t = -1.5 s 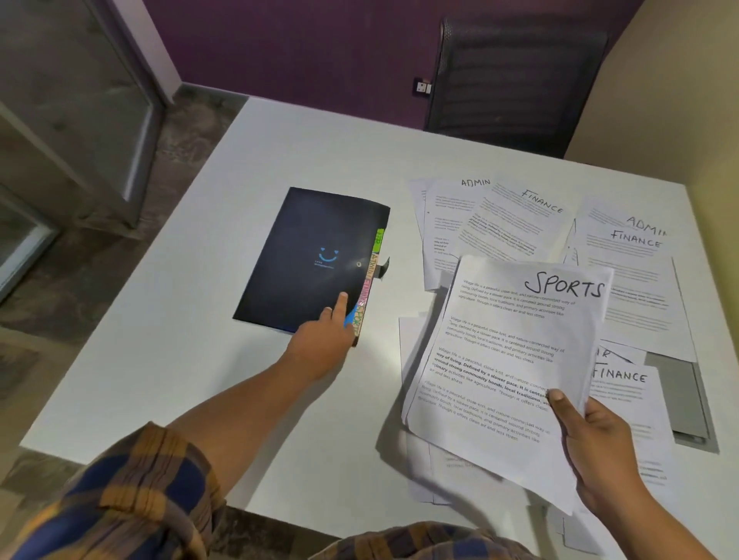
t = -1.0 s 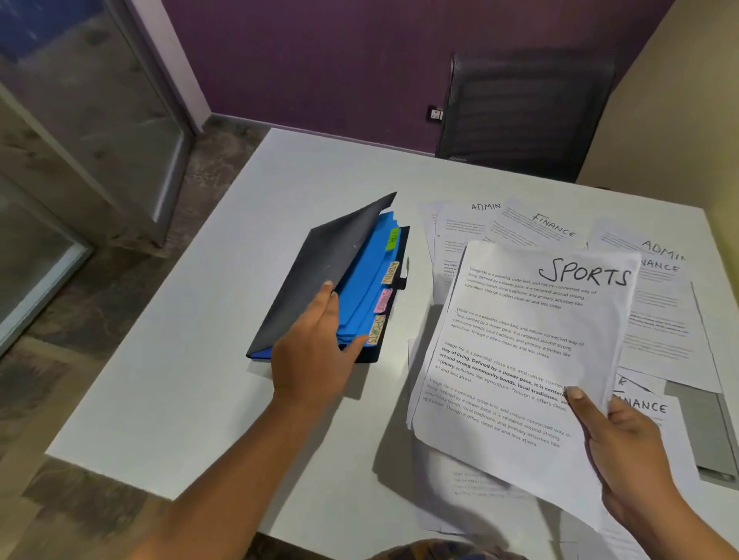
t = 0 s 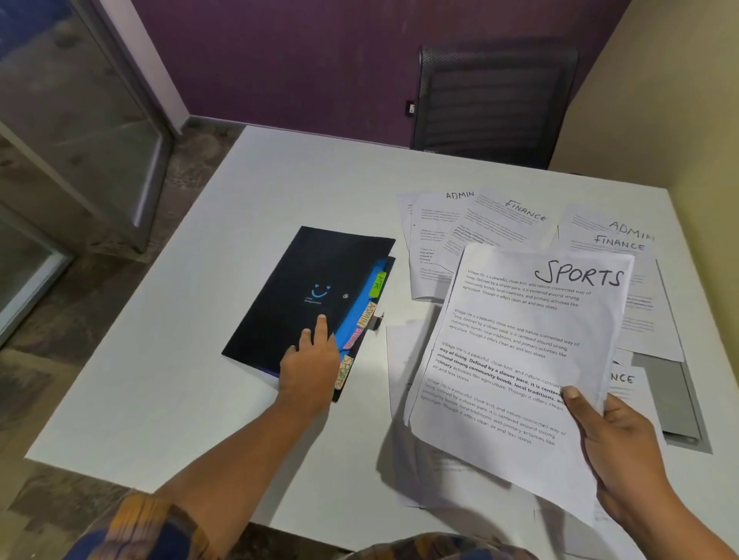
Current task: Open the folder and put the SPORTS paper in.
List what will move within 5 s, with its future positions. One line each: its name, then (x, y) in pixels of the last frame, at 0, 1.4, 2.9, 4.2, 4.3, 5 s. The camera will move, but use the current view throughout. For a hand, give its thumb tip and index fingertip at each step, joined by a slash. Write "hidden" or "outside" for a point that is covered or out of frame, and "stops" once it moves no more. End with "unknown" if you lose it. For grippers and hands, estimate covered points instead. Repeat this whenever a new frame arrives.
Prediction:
black expanding folder with smiley face: (312, 307) (348, 308) (378, 300) (346, 323) stops
papers labeled SPORTS: (520, 369) (445, 301) (409, 277) hidden hidden hidden
sheet labeled FINANCE: (633, 398) (633, 398) (633, 398) (633, 398) (633, 398) (607, 448)
left hand: (331, 375)/(327, 329) (364, 355)/(364, 314) (396, 358)/(386, 316) (392, 386)/(398, 369) (397, 390)/(404, 380) (390, 408)/(383, 365)
right hand: (566, 389)/(556, 385) (492, 294)/(494, 313) (408, 342)/(417, 329) (536, 458)/(544, 465) (543, 474)/(550, 483) (567, 512)/(573, 469)

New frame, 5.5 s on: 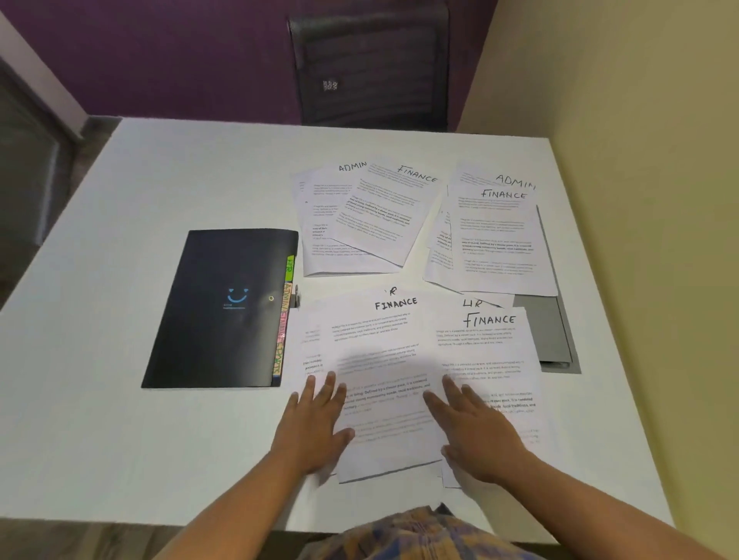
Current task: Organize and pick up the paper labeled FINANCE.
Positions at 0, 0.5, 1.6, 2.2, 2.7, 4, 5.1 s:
black expanding folder with smiley face: (224, 307) (221, 305) (210, 293) stops
sheet labeled FINANCE in bold marker: (383, 381) (397, 380) (371, 376) (403, 374) (422, 358) (402, 318) (464, 261)
sheet labeled FINANCE: (491, 381) (490, 380) (490, 380) (493, 385) (495, 397) (550, 321) (442, 367)
left hand: (352, 426)/(341, 380) (288, 408)/(265, 375) (312, 383)/(294, 370) (333, 387)/(344, 398) (347, 375)/(358, 370) (332, 347)/(337, 343) (408, 340)/(402, 325)
right hand: (441, 442)/(429, 384) (436, 454)/(424, 391) (432, 452)/(420, 390) (460, 419)/(465, 383) (532, 422)/(560, 411) (632, 385)/(615, 372) (508, 382)/(489, 369)

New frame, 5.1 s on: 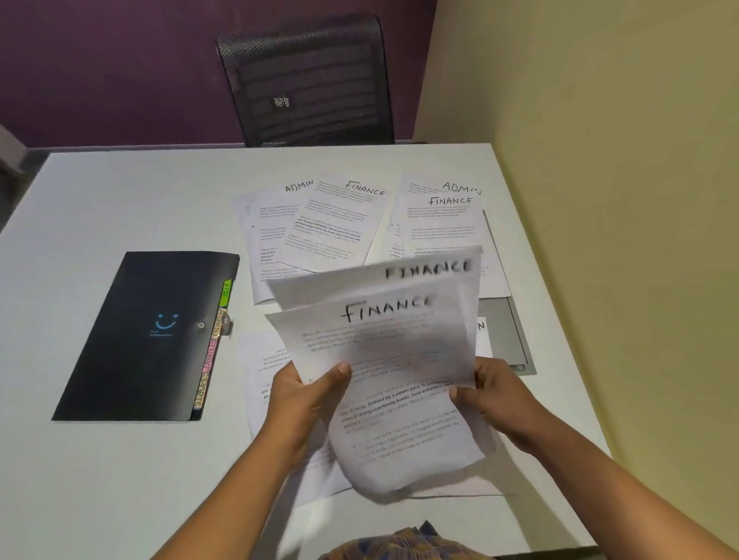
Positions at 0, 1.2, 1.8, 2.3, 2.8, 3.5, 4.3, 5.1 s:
sheet labeled FINANCE in bold marker: (381, 289) (390, 335) (368, 307) (342, 300) (322, 296) (322, 289) (403, 266) (406, 281)
sheet labeled FINANCE: (393, 387) (394, 336) (369, 302) (343, 293) (322, 291) (312, 297) (383, 273) (388, 285)
sheet labeled FINANCE: (448, 231) (448, 231) (448, 231) (449, 245) (442, 233) (381, 300) (416, 271) (420, 281)
sheet labeled FINANCE: (333, 224) (333, 224) (333, 224) (333, 224) (333, 224) (333, 224) (331, 227) (312, 204)
left hand: (348, 367)/(342, 352) (353, 322)/(353, 318) (320, 309)/(330, 311) (296, 305)/(304, 302) (283, 304)/(289, 301) (308, 310)/(313, 301) (308, 234)/(283, 236) (282, 206)/(283, 214)
right hand: (456, 397)/(436, 385) (448, 330)/(441, 329) (478, 279)/(471, 278) (474, 284)/(503, 279) (487, 261)/(485, 262) (414, 297)/(410, 298) (431, 292)/(434, 286) (437, 301)/(438, 297)

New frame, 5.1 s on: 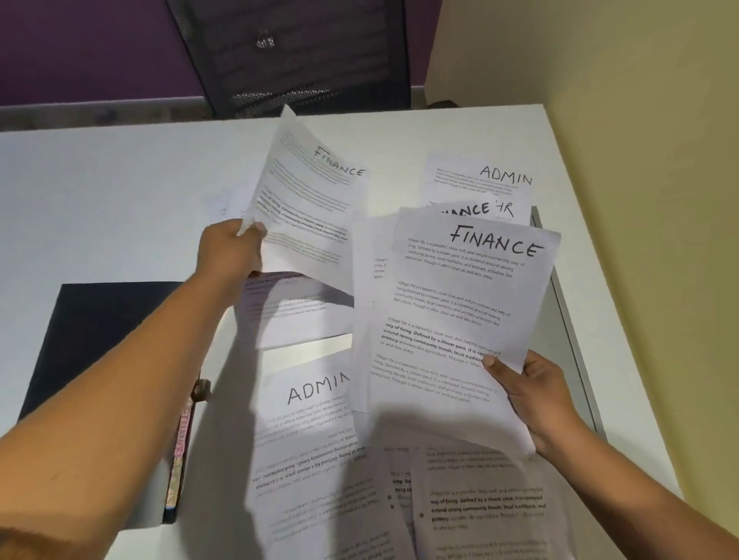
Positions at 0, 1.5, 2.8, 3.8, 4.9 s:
sheet labeled FINANCE in bold marker: (439, 323) (331, 429) (329, 472) (437, 548) (432, 481)
sheet labeled FINANCE: (416, 335) (442, 493) (470, 549) (437, 548) (432, 481)
sheet labeled FINANCE: (460, 329) (532, 468) outside outside (433, 496)
sheet labeled FINANCE: (306, 202) (395, 558) outside outside (433, 493)
left hand: (262, 224)/(265, 239) outside/(323, 525) outside/(308, 540) (369, 537)/(360, 514) (349, 476)/(357, 482)
right hand: (484, 359)/(484, 348) (522, 487)/(497, 481) outside (493, 539)/(502, 491) (485, 479)/(494, 496)

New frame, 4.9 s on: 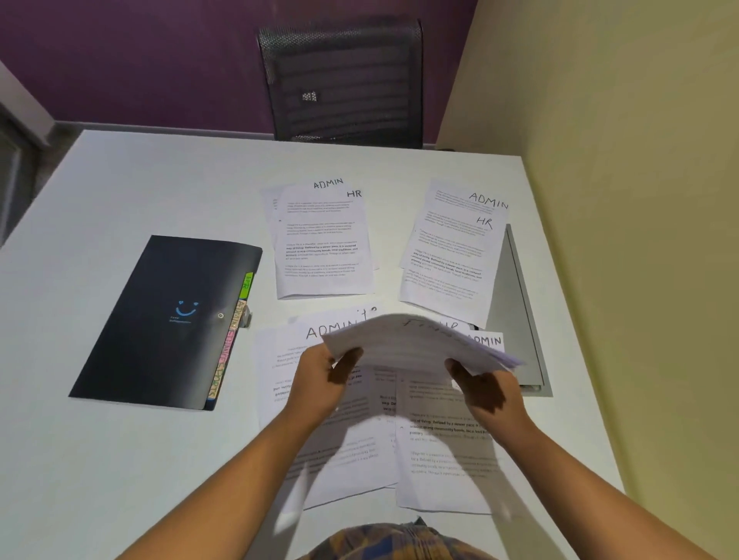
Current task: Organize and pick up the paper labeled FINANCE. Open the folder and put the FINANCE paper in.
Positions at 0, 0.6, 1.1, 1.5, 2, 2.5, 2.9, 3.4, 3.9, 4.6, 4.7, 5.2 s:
black expanding folder with smiley face: (171, 320) (171, 320) (171, 320) (158, 322) (163, 321) (146, 305) (135, 298) (140, 302) (169, 308) (184, 317) (183, 317) (176, 319)
sheet labeled FINANCE in bold marker: (413, 346) (399, 364) (375, 410) (345, 383) (344, 401) (342, 397) (343, 387) (331, 370) (314, 350) (240, 273) (226, 278) (218, 309)
sheet labeled FINANCE: (413, 346) (399, 364) (375, 410) (345, 383) (344, 401) (342, 397) (343, 387) (331, 370) (314, 350) (240, 273) (226, 278) (218, 309)
sheet labeled FINANCE: (413, 346) (399, 364) (375, 410) (345, 383) (344, 401) (342, 397) (343, 387) (331, 370) (314, 350) (240, 273) (226, 278) (218, 309)
sheet labeled FINANCE: (413, 349) (399, 366) (375, 410) (345, 383) (344, 401) (342, 397) (343, 387) (331, 370) (314, 350) (240, 273) (226, 278) (218, 309)
left hand: (359, 343)/(367, 335) (331, 365)/(331, 392) (275, 376)/(295, 370) (222, 393)/(206, 382) (211, 392)/(175, 348) (155, 377)/(171, 349) (116, 347)/(122, 331) (125, 332)/(111, 302) (135, 368)/(149, 306) (176, 377)/(179, 334) (174, 378)/(178, 335) (167, 378)/(175, 331)
right hand: (449, 358)/(452, 354) (455, 364)/(453, 379) (414, 394)/(418, 407) (392, 396)/(385, 398) (389, 415)/(381, 407) (388, 406)/(380, 399) (389, 400)/(378, 396) (378, 384)/(368, 382) (368, 357)/(357, 356) (294, 273)/(298, 300) (283, 275)/(289, 312) (265, 289)/(271, 318)

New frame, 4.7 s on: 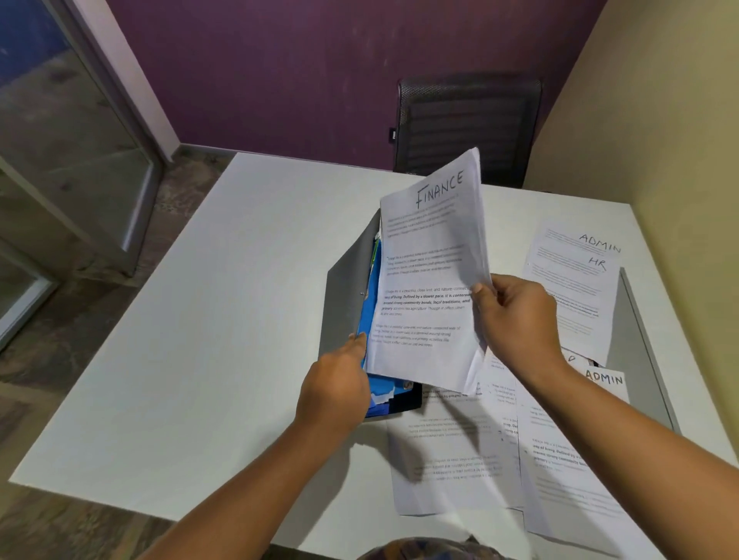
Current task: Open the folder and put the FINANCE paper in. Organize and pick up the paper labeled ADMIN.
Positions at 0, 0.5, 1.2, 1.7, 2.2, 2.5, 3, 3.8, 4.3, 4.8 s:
black expanding folder with smiley face: (354, 312) (353, 312) (372, 320) (357, 337) (311, 341) (308, 343) (316, 345) (324, 341) stops
sheet labeled FINANCE in bold marker: (430, 279) (414, 305) (397, 315) (394, 336) hidden hidden hidden hidden hidden hidden
sheet labeled FINANCE: (430, 279) (414, 305) (397, 315) (394, 336) hidden hidden hidden hidden hidden hidden
sheet labeled FINANCE: (430, 279) (414, 305) (397, 315) (394, 336) hidden hidden hidden hidden hidden hidden
sheet labeled FINANCE: (430, 279) (414, 305) (397, 315) (394, 336) hidden hidden hidden hidden hidden hidden
sheet labeled ADMIN: (453, 439) (453, 439) (453, 439) (453, 439) (453, 439) (453, 439) (453, 439) (567, 409) (586, 397) (614, 372)
sheet labeled ADMIN in bold marker: (574, 462) (574, 462) (574, 462) (574, 462) (574, 462) (574, 462) (574, 462) (599, 451) (594, 449) (600, 444)
left hand: (357, 362)/(357, 326) (358, 360)/(360, 321) (370, 368)/(376, 330) (372, 370)/(372, 338) (358, 390)/(361, 361) (356, 403)/(363, 376) (403, 428)/(377, 389) (435, 422)/(385, 408) (421, 403)/(419, 405) (414, 377)/(414, 371)
right hand: (481, 282)/(483, 315) (457, 293)/(462, 319) (413, 334)/(411, 323) (432, 346)/(430, 341) (531, 475)/(533, 479) (537, 502)/(542, 511) (564, 488)/(557, 475) (608, 457)/(628, 440) (606, 452)/(640, 438) (614, 449)/(630, 454)

